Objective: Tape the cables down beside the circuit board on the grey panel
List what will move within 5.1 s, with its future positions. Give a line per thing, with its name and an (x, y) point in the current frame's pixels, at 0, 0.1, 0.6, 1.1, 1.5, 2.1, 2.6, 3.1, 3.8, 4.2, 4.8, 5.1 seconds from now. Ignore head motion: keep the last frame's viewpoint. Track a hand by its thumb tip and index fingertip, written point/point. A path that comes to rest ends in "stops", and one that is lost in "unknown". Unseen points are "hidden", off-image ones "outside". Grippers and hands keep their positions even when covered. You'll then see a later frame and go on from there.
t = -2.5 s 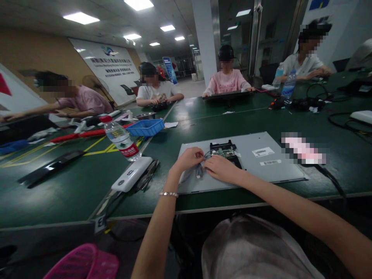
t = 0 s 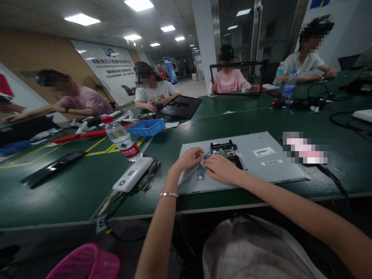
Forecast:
left hand: (201, 158)/(204, 154) (201, 158)/(204, 154) (196, 155)/(200, 153) (198, 151)/(200, 149) (201, 152)/(201, 153) (200, 154)/(202, 155) (197, 155)/(201, 152) (199, 158)/(203, 156) (205, 158)/(204, 156) (204, 158)/(204, 156) (200, 158)/(204, 156) (200, 158)/(203, 156)

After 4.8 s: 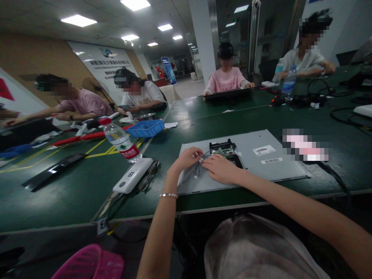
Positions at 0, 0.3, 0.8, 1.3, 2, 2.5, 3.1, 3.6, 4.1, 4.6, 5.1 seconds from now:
left hand: (199, 157)/(203, 155) (199, 157)/(203, 155) (199, 157)/(201, 157) (199, 156)/(201, 157) (198, 158)/(202, 157) (200, 158)/(202, 157) (198, 159)/(202, 156) (198, 158)/(202, 155) (197, 154)/(200, 152) (193, 151)/(197, 150) (191, 151)/(196, 150)
right hand: (209, 171)/(202, 167) (209, 171)/(201, 166) (208, 171)/(201, 167) (208, 172)/(201, 166) (208, 171)/(201, 166) (208, 171)/(201, 166) (208, 172)/(201, 168) (208, 173)/(201, 169) (209, 171)/(202, 170) (217, 157)/(210, 157) (243, 144)/(239, 142)

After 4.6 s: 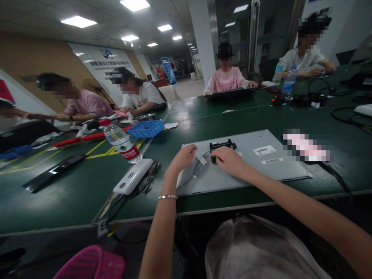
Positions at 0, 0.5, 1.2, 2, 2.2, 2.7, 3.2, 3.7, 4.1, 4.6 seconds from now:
left hand: (193, 152)/(198, 151) (191, 151)/(197, 151) (191, 152)/(197, 147) (194, 153)/(197, 145) (193, 154)/(197, 146) (196, 152)/(198, 144) (216, 144)/(212, 140) (216, 141)/(210, 140) (217, 155)/(212, 136) (217, 162)/(214, 139)
right hand: (217, 157)/(210, 157) (243, 144)/(240, 143) (246, 149)/(243, 149) (215, 144)/(212, 144) (217, 140)/(215, 142) (237, 138)/(234, 140) (238, 136)/(233, 135) (237, 135)/(233, 135) (235, 138)/(232, 136) (237, 140)/(235, 141)

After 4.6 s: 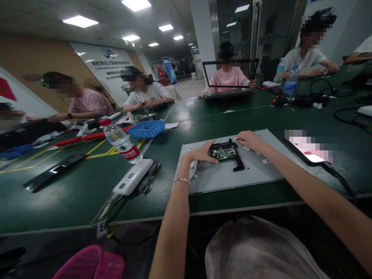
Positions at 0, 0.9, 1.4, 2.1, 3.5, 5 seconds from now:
small pale tape piece: hidden hidden hidden (247, 147) (239, 151) (237, 147)
right hand: (238, 141)/(236, 141) (229, 139)/(228, 140) (228, 143)/(225, 143) (247, 146)/(248, 144) (242, 154)/(239, 152) (239, 147)/(236, 150)

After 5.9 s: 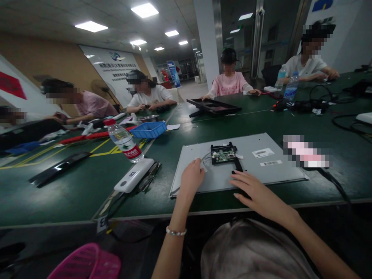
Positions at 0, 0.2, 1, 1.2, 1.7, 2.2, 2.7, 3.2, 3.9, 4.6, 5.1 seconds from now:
left hand: (201, 169)/(203, 164) (202, 171)/(203, 165) (203, 172)/(204, 166) (202, 172)/(200, 165) (202, 172)/(200, 165) (198, 169)/(196, 163) (193, 169)/(194, 164) (196, 171)/(198, 167) (196, 172)/(199, 167) (198, 172)/(201, 168) (202, 175)/(203, 169)
right hand: (237, 197)/(227, 184) (236, 201)/(226, 185) (236, 201)/(226, 188) (237, 202)/(227, 188) (237, 203)/(227, 190) (238, 203)/(228, 190) (238, 203)/(228, 189) (237, 203)/(227, 189) (238, 202)/(228, 189) (243, 158)/(238, 158) (241, 159)/(238, 156)

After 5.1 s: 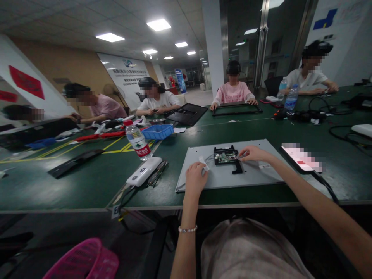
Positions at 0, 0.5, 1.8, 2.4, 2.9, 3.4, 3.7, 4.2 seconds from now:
white tape strip: (204, 164) (204, 161) (200, 161) (194, 161) (195, 160) (195, 156) (195, 155) hidden
small pale tape piece: (239, 157) (240, 157) (246, 153) stops
left hand: (206, 172)/(208, 167) (205, 168)/(208, 169) (200, 169)/(204, 168) (193, 166)/(195, 166) (193, 166)/(192, 161) (197, 164)/(197, 158) (197, 165)/(199, 160) (209, 150)/(207, 142)
right hand: (242, 160)/(240, 158) (243, 157)/(241, 156) (238, 142)/(235, 143) (245, 145)/(242, 144) (244, 145)/(242, 144) (249, 142)/(244, 143) (248, 143)/(245, 145) (249, 144)/(246, 146)

